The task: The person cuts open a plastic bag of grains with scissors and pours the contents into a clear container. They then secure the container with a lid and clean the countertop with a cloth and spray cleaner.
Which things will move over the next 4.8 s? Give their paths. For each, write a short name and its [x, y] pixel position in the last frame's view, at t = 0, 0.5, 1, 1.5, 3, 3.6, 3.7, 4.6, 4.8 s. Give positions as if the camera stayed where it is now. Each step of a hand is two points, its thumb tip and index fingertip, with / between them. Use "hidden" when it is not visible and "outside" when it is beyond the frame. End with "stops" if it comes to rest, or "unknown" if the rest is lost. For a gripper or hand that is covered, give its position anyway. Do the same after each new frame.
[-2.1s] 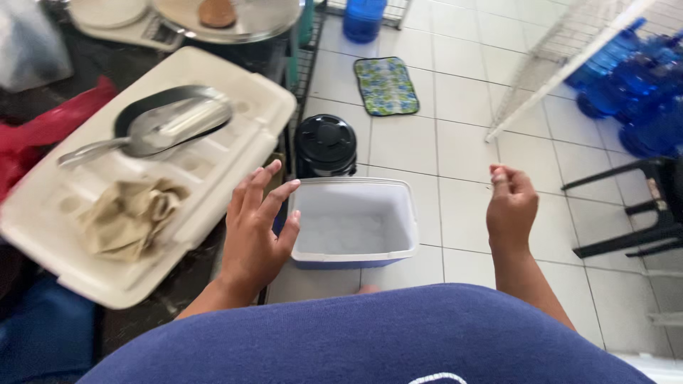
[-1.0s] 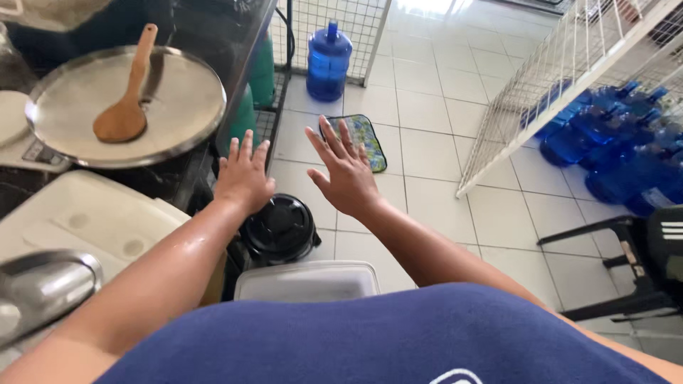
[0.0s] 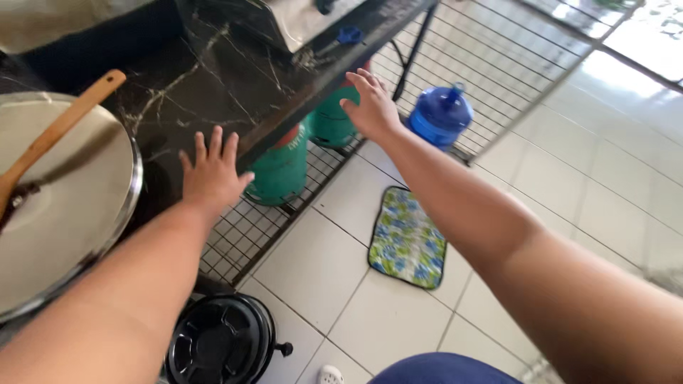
blue-handled scissors: [339, 41] [360, 55] [277, 111] outside outside hidden hidden outside outside
left hand: [251, 176]/[232, 132] [260, 183]/[253, 152] [261, 196]/[231, 151] outside unknown
right hand: [343, 103]/[350, 73] [357, 85]/[342, 68] [275, 117]/[278, 108] outside outside unknown

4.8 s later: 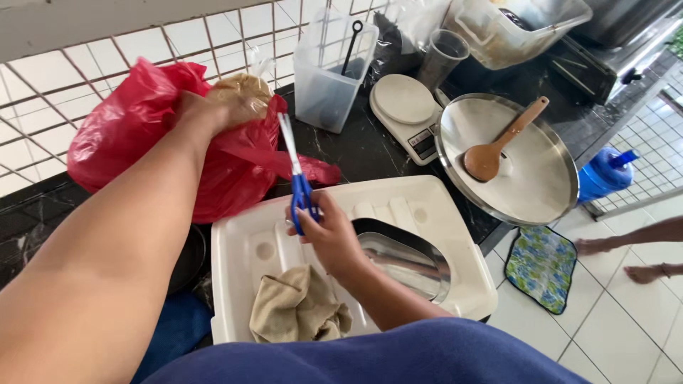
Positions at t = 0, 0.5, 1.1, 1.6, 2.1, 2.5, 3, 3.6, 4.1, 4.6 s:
blue-handled scissors: [299, 181] [327, 169] [257, 208] outside outside outside outside outside outside outside
clear plastic grain bag: [241, 96] [249, 82] [167, 269] outside outside outside outside outside outside outside
knotted plastic bag tip: [259, 64] [233, 87] [149, 161] outside outside outside outside outside outside outside
left hand: [238, 117]/[221, 113] [237, 84]/[222, 76] [121, 308]/[97, 304] outside outside outside outside outside outside outside
right hand: [298, 209]/[298, 202] [322, 201]/[320, 193] [238, 237]/[231, 225] outside outside outside outside outside outside outside

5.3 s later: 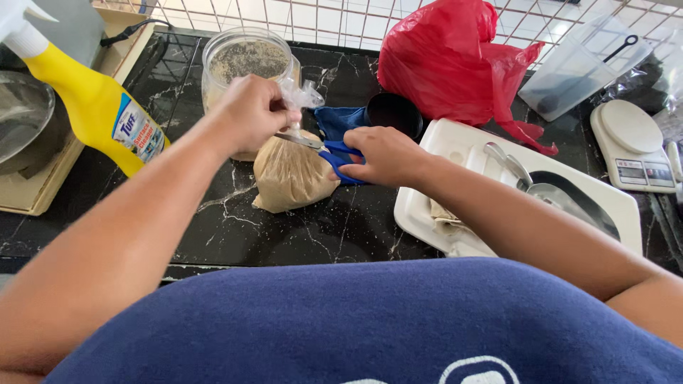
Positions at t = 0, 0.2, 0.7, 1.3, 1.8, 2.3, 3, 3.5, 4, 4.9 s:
blue-handled scissors: [326, 151] [322, 147] [320, 146] [315, 144] [320, 143] [303, 139] [409, 165] [371, 162] [341, 164] [341, 164]
clear plastic grain bag: [293, 172] [293, 172] [293, 170] [292, 168] [295, 167] [295, 170] [304, 164] [304, 164] [294, 155] [279, 54]
knotted plastic bag tip: [300, 97] [307, 102] [306, 100] [301, 93] [300, 92] [296, 84] [371, 176] [386, 214] stops
left hand: [300, 116]/[289, 117] [301, 118]/[285, 120] [301, 113]/[296, 119] [299, 108]/[294, 109] [297, 106]/[284, 109] [291, 104]/[281, 106] [370, 193]/[361, 169] [314, 211]/[265, 165] [306, 185]/[272, 142] [261, 43]/[280, 62]
right hand: [333, 177]/[359, 158] [334, 178]/[359, 152] [331, 175]/[354, 152] [331, 169]/[351, 150] [328, 167]/[348, 149] [319, 166]/[344, 147] [401, 166]/[386, 189] [379, 190]/[393, 178] [326, 198]/[328, 146] outside/[300, 17]

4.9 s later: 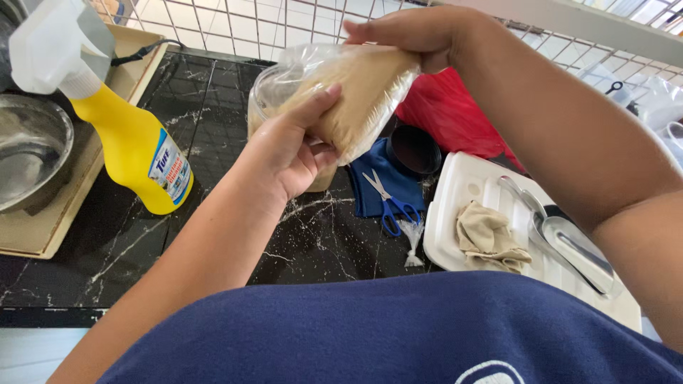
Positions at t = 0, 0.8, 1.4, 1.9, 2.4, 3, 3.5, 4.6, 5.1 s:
clear plastic grain bag: [347, 98] [313, 81] [317, 81] [305, 67] [300, 52] [282, 58] [289, 37] [337, 44] [404, 39]
clear plastic jar: [280, 115] [280, 115] [280, 115] [280, 115] [280, 115] [280, 115] [280, 115] [297, 129] [321, 126]
left hand: [331, 88]/[327, 100] [261, 69]/[290, 101] [287, 64]/[286, 66] [257, 55]/[245, 29] [257, 34]/[237, 24] [276, 96]/[259, 91] [281, 121]/[222, 65] [313, 141]/[243, 91] [353, 102]/[336, 24]
right hand: [348, 27]/[344, 59] [324, 43]/[326, 51] [350, 45]/[345, 40] [349, 18]/[342, 18] [338, 29]/[339, 11] [305, 102]/[311, 98] [291, 64]/[312, 81] [344, 58]/[330, 57] [386, 58]/[374, 45]

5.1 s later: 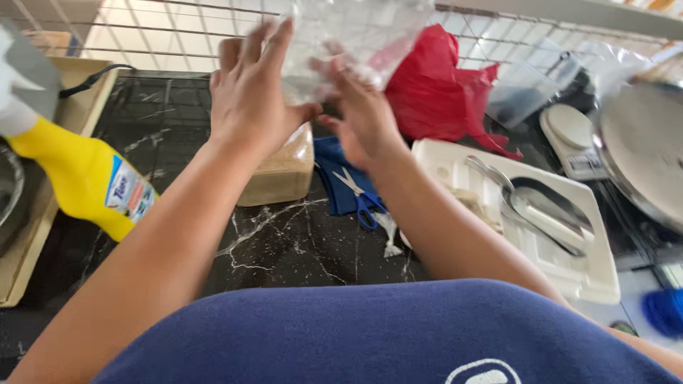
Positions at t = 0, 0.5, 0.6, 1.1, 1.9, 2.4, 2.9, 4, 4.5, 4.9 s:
clear plastic grain bag: [352, 43] [385, 121] [388, 156] [366, 225] [343, 245] stops
knotted plastic bag tip: [388, 234] [388, 234] [388, 234] [418, 176] [360, 206] stops
round black jar lid: hidden hidden hidden hidden [382, 116] [262, 104] [252, 112] [262, 115] [267, 116] [276, 121]
left hand: [314, 110]/[283, 33] [332, 138]/[343, 105] [344, 164]/[362, 138] [342, 232]/[356, 193] [263, 175]/[237, 147] [282, 146]/[198, 96] [281, 164]/[200, 110] [291, 176]/[206, 118] [294, 171]/[207, 117] [299, 180]/[216, 119]
right hand: [339, 63]/[327, 49] [458, 166]/[451, 161] [443, 184]/[440, 177] [419, 185]/[427, 180] [387, 129]/[395, 120] [306, 88]/[299, 96] [277, 147]/[244, 83] [247, 122]/[272, 70] [256, 121]/[251, 51] [257, 138]/[257, 80]

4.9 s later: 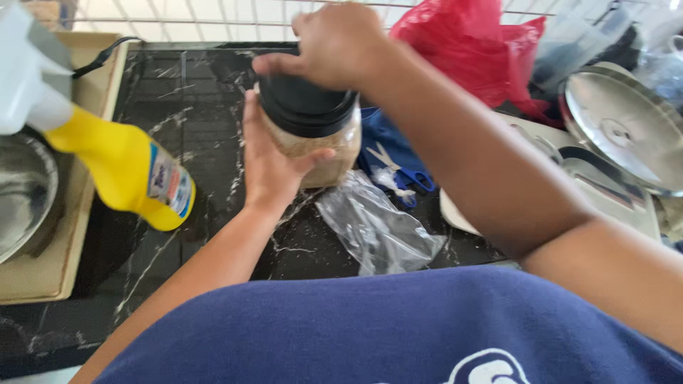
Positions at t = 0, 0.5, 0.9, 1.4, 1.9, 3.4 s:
clear plastic jar: [316, 133] [315, 143] [315, 141] [306, 137] [293, 127] [293, 127]
round black jar lid: [307, 94] [302, 95] [304, 89] [294, 87] [294, 93] [294, 93]
left hand: [333, 157]/[244, 93] [329, 158]/[249, 93] [331, 159]/[252, 93] [330, 153]/[249, 91] [318, 124]/[241, 62] [418, 38]/[390, 18]
right hand: [290, 113]/[284, 48] [299, 137]/[273, 62] [293, 147]/[266, 61] [280, 129]/[276, 53] [423, 81]/[433, 64] [493, 3]/outside

